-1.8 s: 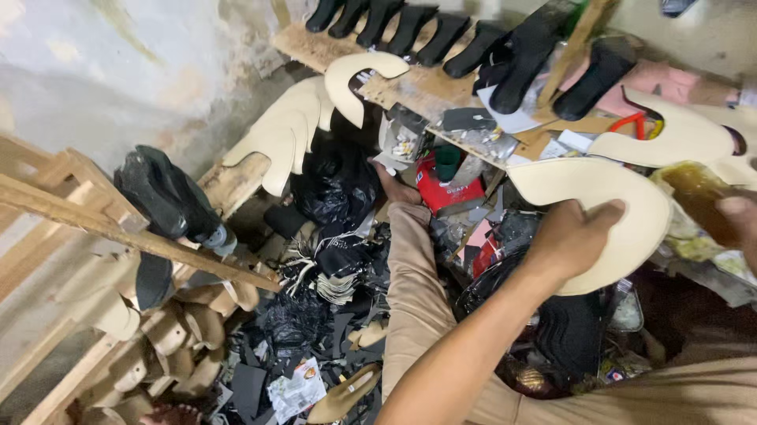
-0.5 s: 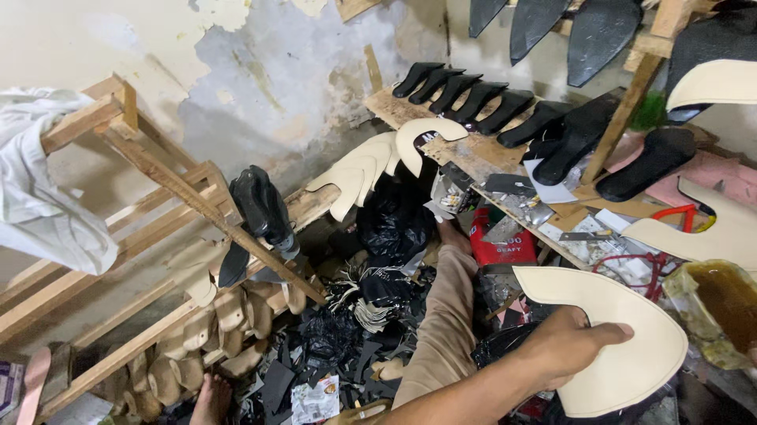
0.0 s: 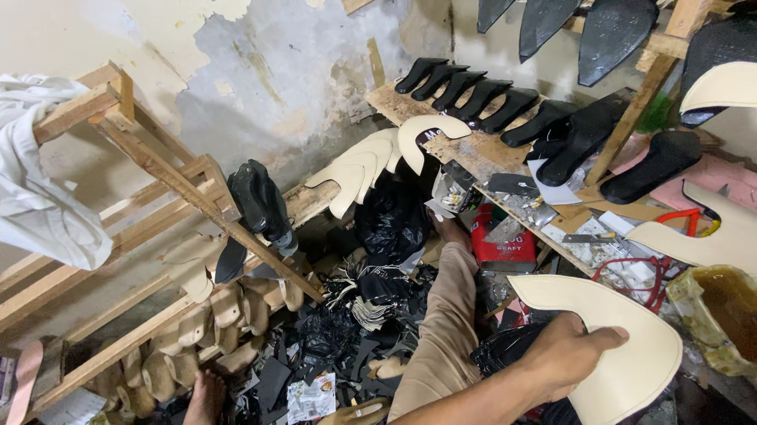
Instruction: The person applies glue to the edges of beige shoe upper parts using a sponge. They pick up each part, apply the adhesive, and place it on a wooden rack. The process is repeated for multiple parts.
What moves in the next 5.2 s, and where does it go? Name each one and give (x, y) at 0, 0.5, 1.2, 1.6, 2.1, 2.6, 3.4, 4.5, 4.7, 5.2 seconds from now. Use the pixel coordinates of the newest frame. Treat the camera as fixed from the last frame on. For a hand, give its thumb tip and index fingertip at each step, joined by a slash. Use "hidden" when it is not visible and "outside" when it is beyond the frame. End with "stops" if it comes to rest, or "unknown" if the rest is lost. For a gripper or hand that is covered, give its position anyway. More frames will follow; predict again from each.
beige shoe upper: (633, 331) (632, 324) (664, 377) (663, 381) (611, 308) (615, 319) (633, 329) (615, 278) (628, 294) (601, 266)
left hand: (624, 335)/(628, 332) (629, 333)/(629, 345) (651, 382)/(647, 379) (656, 394)/(655, 378) (604, 324)/(598, 318) (615, 341)/(611, 326) (627, 346)/(628, 332) (629, 330)/(624, 325) (643, 347)/(638, 341) (631, 337)/(624, 305)

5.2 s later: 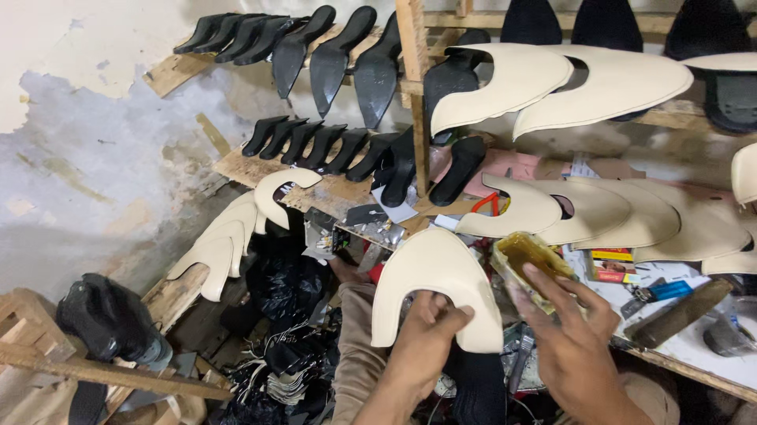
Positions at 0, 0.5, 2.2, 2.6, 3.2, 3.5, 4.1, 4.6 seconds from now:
beige shoe upper: (434, 260) (418, 250) outside hidden hidden hidden hidden hidden
beige shoe upper: (479, 384) (479, 384) (479, 384) (479, 384) (479, 384) (466, 357) (459, 349) (437, 341)
left hand: (468, 308)/(460, 283) (445, 281)/(441, 264) outside outside (435, 371)/(427, 328) (426, 362)/(432, 341) (425, 361)/(444, 348) (428, 319)/(429, 313)
right hand: (540, 330)/(515, 295) (532, 346)/(493, 300) unknown

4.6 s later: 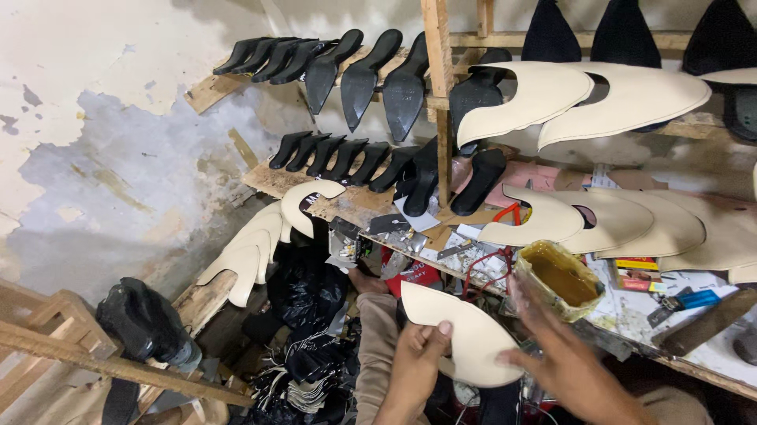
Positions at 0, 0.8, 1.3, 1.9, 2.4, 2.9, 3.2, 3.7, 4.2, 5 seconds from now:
beige shoe upper: (471, 336) (518, 374) (516, 367) (504, 354) (518, 360) (522, 369) (495, 325) (504, 342) (487, 299) (491, 303)
left hand: (451, 325)/(451, 319) (509, 332)/(507, 303) (493, 317)/(491, 284) (481, 318)/(479, 302) (507, 328)/(509, 309) (511, 332)/(514, 315) (474, 296)/(472, 281) (498, 329)/(497, 320) (470, 296)/(471, 287) (490, 331)/(490, 318)
right hand: (504, 355)/(516, 283) (567, 341)/(529, 295) (568, 351)/(525, 317) (545, 306)/(555, 276) (557, 326)/(527, 294) (565, 336)/(520, 300) (541, 350)/(536, 307) (564, 332)/(518, 297) (570, 349)/(534, 311) (563, 309)/(562, 291)

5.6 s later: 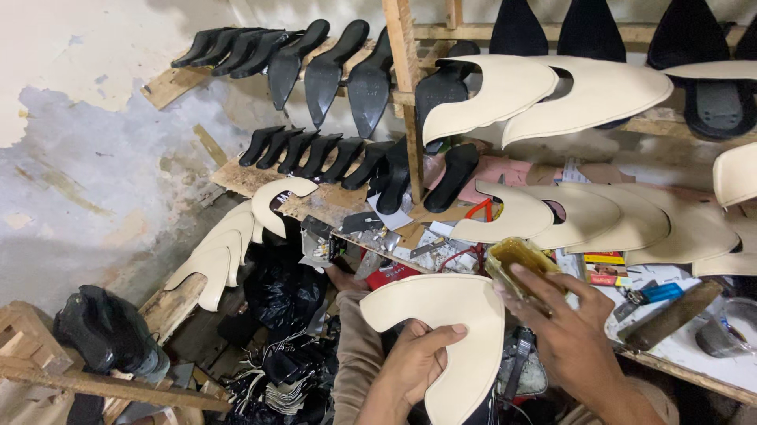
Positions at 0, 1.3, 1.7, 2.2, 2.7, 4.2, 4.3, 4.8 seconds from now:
beige shoe upper: (467, 309) (438, 278) (446, 277) (431, 269) (421, 265) (488, 162) (652, 26) outside
left hand: (459, 328)/(468, 308) (437, 287)/(444, 292) (468, 312)/(475, 303) (454, 301)/(461, 291) (455, 301)/(453, 287) (490, 223)/(485, 200) (613, 119)/(602, 50) outside
right hand: (545, 326)/(504, 299) (530, 319)/(529, 287) (521, 322)/(498, 282) (535, 338)/(497, 303) (528, 299)/(543, 286) (518, 345)/(492, 311) (514, 346)/(486, 311) (503, 326)/(506, 305)

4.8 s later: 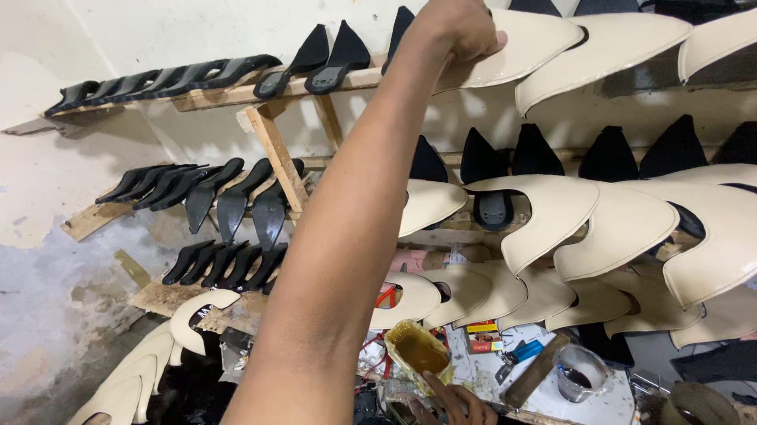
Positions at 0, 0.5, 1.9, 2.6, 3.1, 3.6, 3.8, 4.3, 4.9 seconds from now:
beige shoe upper: outside outside outside outside outside outside (371, 418) outside outside
left hand: (499, 36)/(490, 24) (443, 98)/(444, 79) outside (366, 415)/(366, 384) (362, 408)/(361, 376) (331, 384)/(334, 367) (370, 410)/(379, 412) (364, 411)/(368, 396) (343, 401)/(349, 385)
right hand: (425, 407)/(425, 384) (449, 405)/(443, 364) outside/(377, 369) (416, 392)/(403, 367) (427, 399)/(385, 386) outside/(402, 380) (415, 404)/(415, 355) (417, 380)/(410, 363) outside/(388, 413)

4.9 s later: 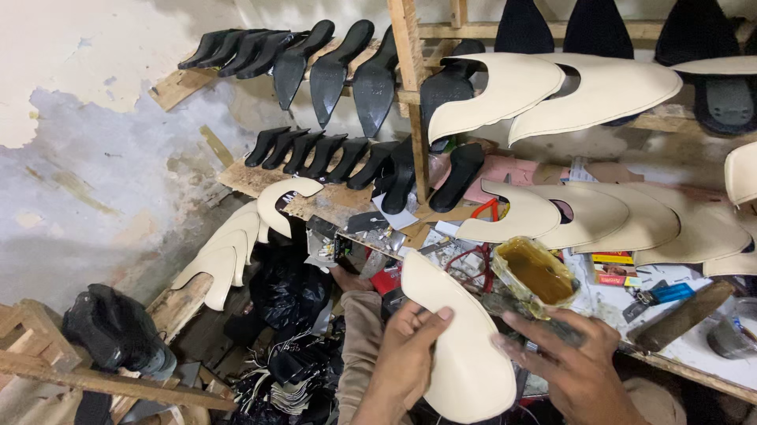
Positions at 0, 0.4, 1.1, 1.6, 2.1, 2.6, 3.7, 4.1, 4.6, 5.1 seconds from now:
beige shoe upper: (468, 348) (442, 311) (463, 309) (459, 310) (438, 301) (463, 310) (444, 279) (423, 270) (398, 271) (375, 268)
left hand: (448, 315)/(452, 298) (411, 290)/(411, 278) (459, 324)/(463, 318) (454, 328)/(461, 316) (432, 311)/(441, 303) (456, 319)/(462, 306) (470, 320)/(458, 295) (448, 300)/(443, 287) (439, 303)/(427, 286) (417, 291)/(397, 280)
right hand: (550, 358)/(501, 337) (529, 350)/(511, 314) (528, 326)/(509, 299) (552, 333)/(505, 309) (532, 303)/(549, 295) (535, 335)/(495, 299) (527, 324)/(493, 284) (518, 347)/(483, 310) (511, 343)/(475, 306) (488, 336)/(468, 318)

